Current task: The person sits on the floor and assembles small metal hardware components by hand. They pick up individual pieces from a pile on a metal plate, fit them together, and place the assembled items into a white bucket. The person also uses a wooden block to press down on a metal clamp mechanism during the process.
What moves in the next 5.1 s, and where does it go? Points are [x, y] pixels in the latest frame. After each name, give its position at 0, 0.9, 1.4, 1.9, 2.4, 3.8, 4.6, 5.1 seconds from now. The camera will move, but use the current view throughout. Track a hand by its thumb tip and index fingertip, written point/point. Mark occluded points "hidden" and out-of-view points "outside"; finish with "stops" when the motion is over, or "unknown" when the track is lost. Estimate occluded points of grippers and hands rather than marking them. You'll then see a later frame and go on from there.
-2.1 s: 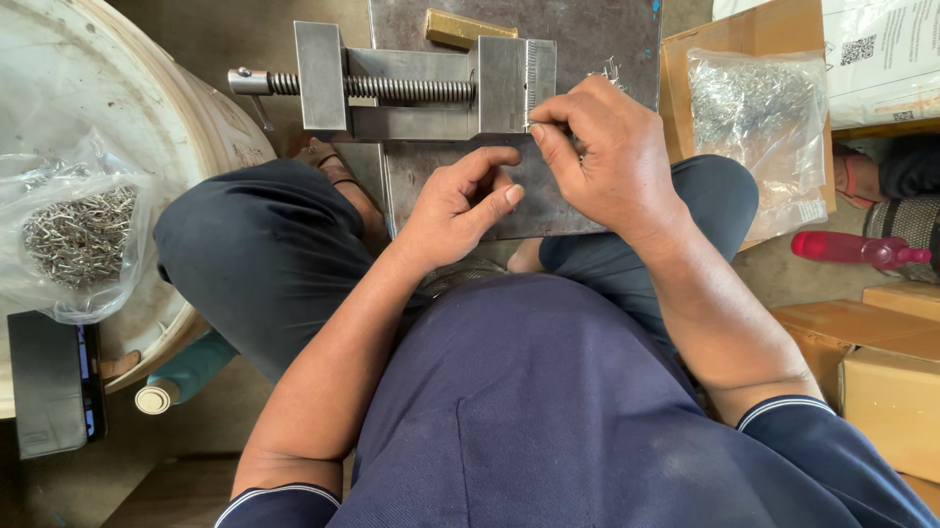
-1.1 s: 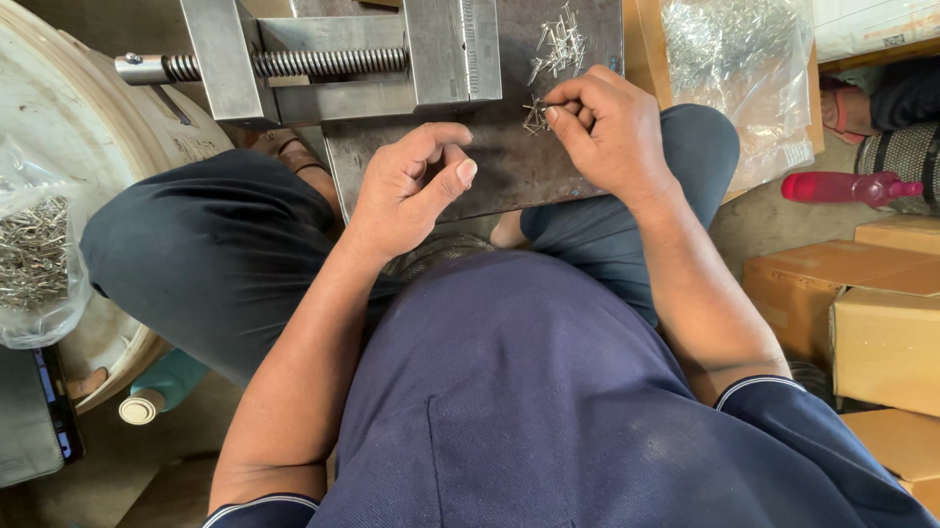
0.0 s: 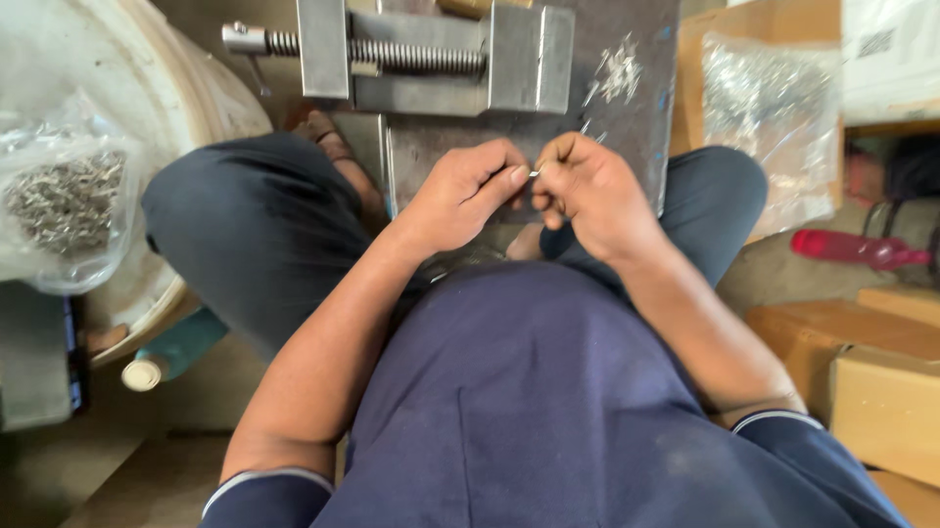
small bent metal pin: [533, 173] [535, 110] hidden hidden hidden hidden hidden hidden
small bent metal pin: hidden hidden hidden hidden hidden [577, 136] [544, 160] [528, 166]
left hand: [521, 173]/[520, 182] [525, 187]/[531, 133] [524, 184]/[527, 144] [523, 181]/[529, 151] [526, 178]/[529, 149] [524, 182]/[527, 152] [537, 198]/[529, 177] [525, 177]/[522, 173]
right hand: [547, 161]/[543, 166] [538, 113]/[542, 106] [613, 97]/[614, 86] [593, 122]/[596, 111] [602, 123]/[604, 107] [571, 146]/[583, 132] [550, 151]/[555, 147] [537, 164]/[545, 158]

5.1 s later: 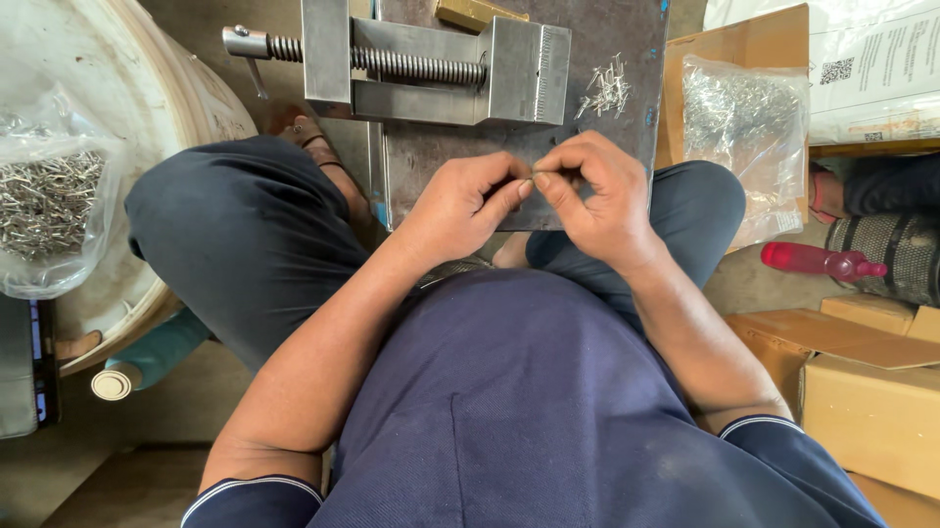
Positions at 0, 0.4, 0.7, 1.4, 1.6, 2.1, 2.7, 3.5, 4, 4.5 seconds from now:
steel vise screw with handle: [248, 44] [248, 44] [248, 44] [248, 44] [248, 44] [248, 44] [254, 34] [274, 35] [255, 5] [260, 44]
small bent metal pin: [532, 176] [548, 119] [543, 120] [541, 120] hidden hidden hidden hidden hidden hidden
left hand: [529, 187]/[525, 183] [528, 193]/[530, 143] [528, 194]/[531, 135] [530, 198]/[533, 135] [530, 200]/[533, 134] [363, 158]/[360, 153] outside [273, 71]/[232, 49] outside outside/[280, 45]
right hand: [541, 174]/[549, 169] [559, 115]/[566, 111] [550, 117]/[560, 111] [551, 121]/[552, 107] [573, 129]/[578, 116] [592, 175]/[592, 159] [591, 174]/[593, 164] [601, 171]/[603, 162] [446, 129]/outside [493, 107]/[528, 11]

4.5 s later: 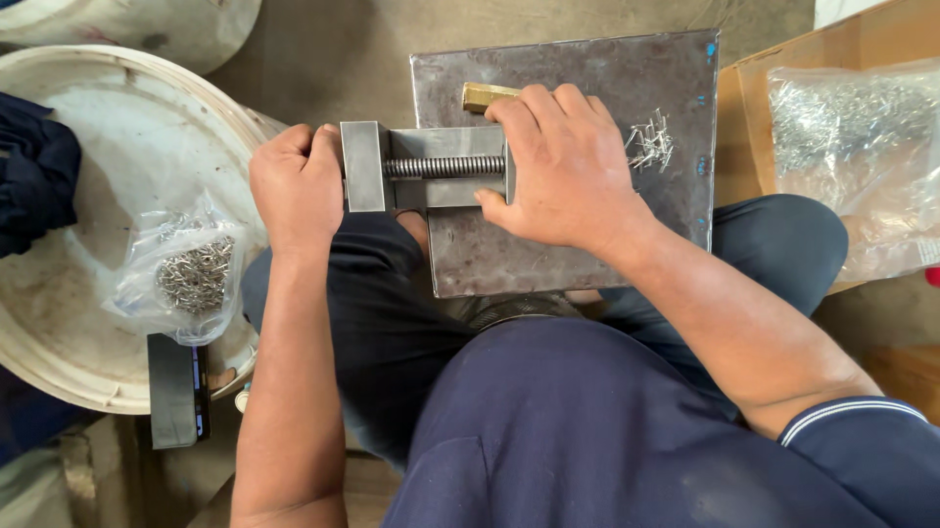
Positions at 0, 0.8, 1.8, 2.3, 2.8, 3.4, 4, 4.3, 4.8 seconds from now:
brass bar: [496, 97] [473, 115] [614, 114] [579, 124] [561, 147] [556, 166] [550, 187] [547, 198] hidden
left hand: [326, 125]/[320, 166] [357, 262]/[312, 249] [526, 231]/[521, 131] [517, 223]/[516, 137] [516, 219]/[516, 135] [518, 215]/[515, 131] [516, 213]/[517, 129] [517, 218]/[520, 124] [515, 216]/[511, 126]
right hand: [485, 195]/[498, 118] [485, 139]/[459, 100] [682, 16]/[657, 65] [624, 42]/[605, 105] [600, 69]/[586, 118] [608, 81]/[591, 141] [596, 99]/[584, 153] [586, 128]/[584, 164] [625, 149]/[608, 180]

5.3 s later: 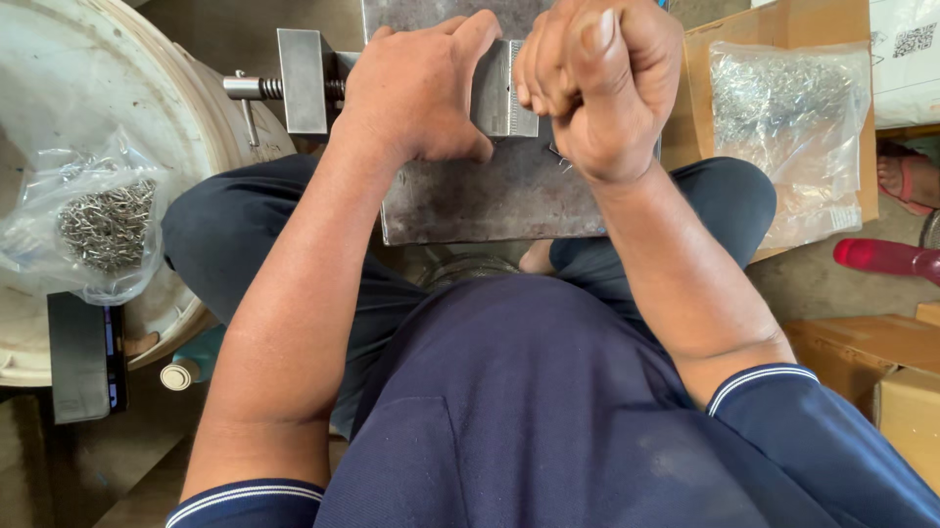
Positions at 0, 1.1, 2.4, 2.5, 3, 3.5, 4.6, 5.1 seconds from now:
steel vise screw with handle: [242, 88] [242, 88] [260, 121] [261, 132] [253, 134] [244, 97] [261, 95] [261, 95]
left hand: [478, 157]/[479, 48] [483, 162]/[479, 64] [174, 70]/[213, 66] [166, 80]/[207, 69] [114, 68]/[197, 70] [266, 38]/[260, 39] [385, 217]/[401, 192] [435, 112]/[524, 150]
right hand: [606, 53]/[578, 94] outside/[567, 50] [390, 171]/[397, 97] [394, 178]/[400, 104] [406, 176]/[412, 107] [519, 184]/[579, 89] [539, 209]/[588, 95] [505, 182]/[511, 39]

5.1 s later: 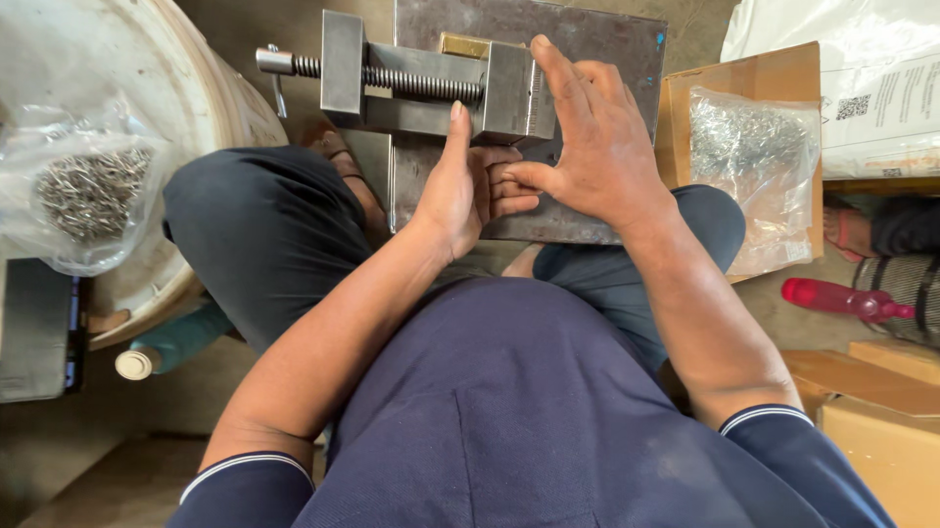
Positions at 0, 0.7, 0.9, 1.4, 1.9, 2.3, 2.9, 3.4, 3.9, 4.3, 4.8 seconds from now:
bunch of bent metal pins: [535, 94] [505, 169] [505, 176] [502, 171] [506, 166] [522, 163] [507, 174] [484, 191] [449, 200] stops
small bent metal pin: hidden hidden hidden hidden hidden hidden hidden [515, 150] [509, 162] [504, 172] [461, 182]
left hand: [453, 105]/[529, 155] [452, 106]/[525, 152] [452, 109]/[516, 155] [450, 107]/[522, 150] [461, 112]/[526, 149] [507, 158]/[534, 154] [512, 142]/[522, 153] [487, 162]/[495, 173] [448, 171]/[459, 180] [444, 167]/[457, 174] [437, 153]/[464, 175]
right hand: [513, 182]/[543, 42] [516, 187]/[546, 69] [527, 185]/[557, 60] [533, 195]/[544, 93] [580, 203]/[615, 139] [578, 213]/[583, 173] [570, 211]/[578, 177] [570, 206]/[576, 175] [504, 206]/[509, 167] [507, 181]/[505, 163] [485, 188]/[486, 177]

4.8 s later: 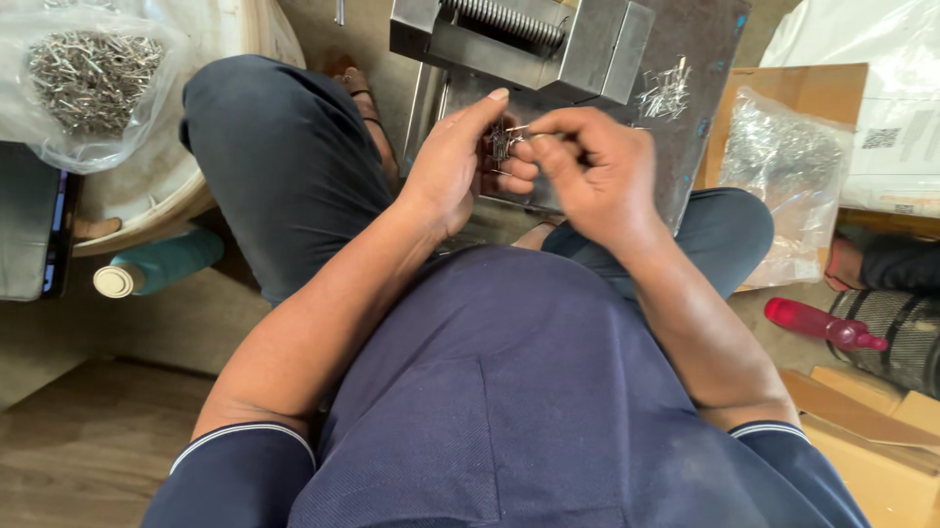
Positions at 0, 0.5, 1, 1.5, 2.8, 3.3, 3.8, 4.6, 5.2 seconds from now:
bunch of bent metal pins: [499, 145] [424, 147] [25, 103] hidden hidden hidden hidden hidden hidden
small bent metal pin: hidden hidden hidden hidden hidden hidden [621, 128] [625, 125] [616, 183]
left hand: [496, 93]/[517, 124] [393, 94]/[423, 112] outside/[4, 68] outside/[13, 44] [289, 77]/[252, 50] [287, 83]/[257, 50] [283, 88]/[253, 55] [285, 90]/[255, 56] [592, 202]/[588, 169]
right hand: [546, 139]/[549, 128] [630, 160]/[631, 159] [622, 172]/[629, 167] [605, 161]/[606, 152] [644, 120]/[654, 98] [631, 128]/[634, 122] [627, 140]/[635, 131] [622, 132]/[631, 126] [636, 183]/[628, 177]

